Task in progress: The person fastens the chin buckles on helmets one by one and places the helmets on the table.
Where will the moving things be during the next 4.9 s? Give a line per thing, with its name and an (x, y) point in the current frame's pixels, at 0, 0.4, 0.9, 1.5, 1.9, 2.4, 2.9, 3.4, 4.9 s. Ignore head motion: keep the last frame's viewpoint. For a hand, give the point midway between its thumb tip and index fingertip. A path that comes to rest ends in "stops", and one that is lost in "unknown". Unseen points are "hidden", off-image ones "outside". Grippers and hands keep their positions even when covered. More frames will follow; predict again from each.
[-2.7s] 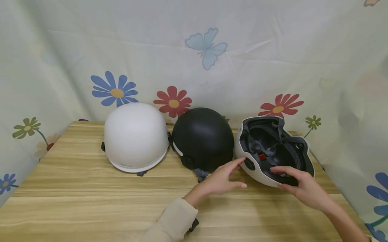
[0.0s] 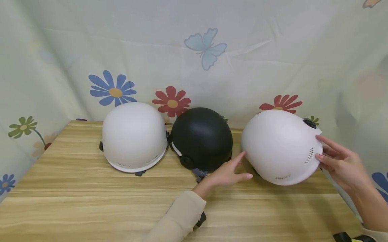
white helmet: (281, 147) (281, 149) (279, 153) (275, 157) (270, 156) (267, 152) stops
left hand: (243, 161) (242, 159) (241, 159) (244, 164) (244, 164) (242, 162) (240, 163) (233, 170) (183, 164)
right hand: (307, 143) (310, 148) (303, 153) (297, 164) (291, 167) (286, 164) (286, 163) (286, 160) (257, 170)

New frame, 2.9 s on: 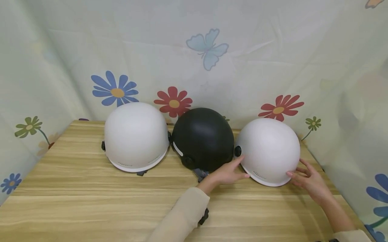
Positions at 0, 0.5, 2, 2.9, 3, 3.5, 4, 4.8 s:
left hand: (242, 163) (235, 170) (185, 163) (176, 150) stops
right hand: (288, 163) (288, 160) (259, 170) (242, 164) (239, 162) (231, 152) (227, 147) (227, 147)

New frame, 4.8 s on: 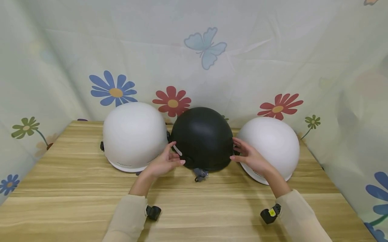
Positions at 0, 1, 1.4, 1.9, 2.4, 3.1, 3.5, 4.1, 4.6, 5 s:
black helmet: (202, 138) (201, 135) (199, 133) (198, 132) (199, 132) (201, 132) (206, 132) (207, 132) (208, 130) (208, 129)
left hand: (177, 150) (178, 145) (179, 143) (178, 141) (180, 141) (183, 140) (187, 142) (190, 143) (192, 138) (195, 134)

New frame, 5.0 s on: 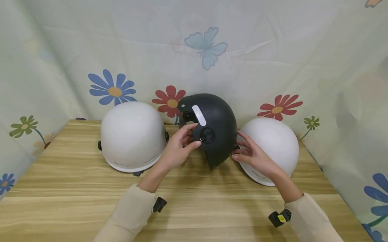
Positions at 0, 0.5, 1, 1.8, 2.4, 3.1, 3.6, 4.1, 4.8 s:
black helmet: (209, 128) (210, 130) (208, 132) (201, 131) (202, 132) (202, 132) (200, 133) (202, 135) (205, 137)
left hand: (196, 134) (201, 130) (211, 139) (212, 153) (208, 152) (199, 153) (203, 157) (200, 155) (169, 131)
right hand: (230, 143) (231, 142) (232, 143) (231, 143) (232, 144) (225, 148) (220, 150) (224, 151) (231, 151)

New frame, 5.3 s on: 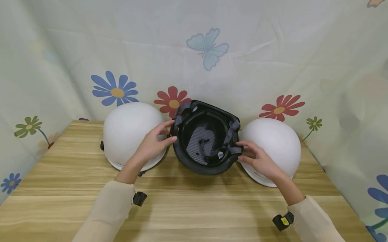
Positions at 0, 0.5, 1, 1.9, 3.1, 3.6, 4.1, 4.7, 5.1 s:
black helmet: (206, 138) (206, 140) (207, 146) (211, 151) (211, 150) (210, 149) stops
left hand: (172, 129) (170, 130) (171, 141) (167, 140) (166, 142) (161, 132) (163, 129) (172, 133) (174, 134)

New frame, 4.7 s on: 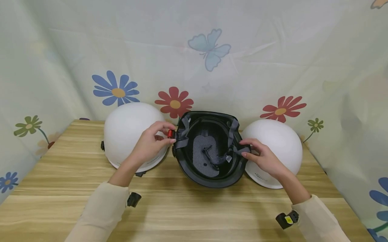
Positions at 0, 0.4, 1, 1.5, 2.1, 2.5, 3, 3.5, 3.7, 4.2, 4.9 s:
left hand: (173, 134) (174, 135) (177, 139) (176, 142) (177, 145) (179, 147) (182, 147) (185, 149) (185, 150) (184, 150) (182, 148)
right hand: (236, 148) (235, 146) (235, 146) (236, 144) (229, 146) (221, 154) (218, 156) (218, 158) stops

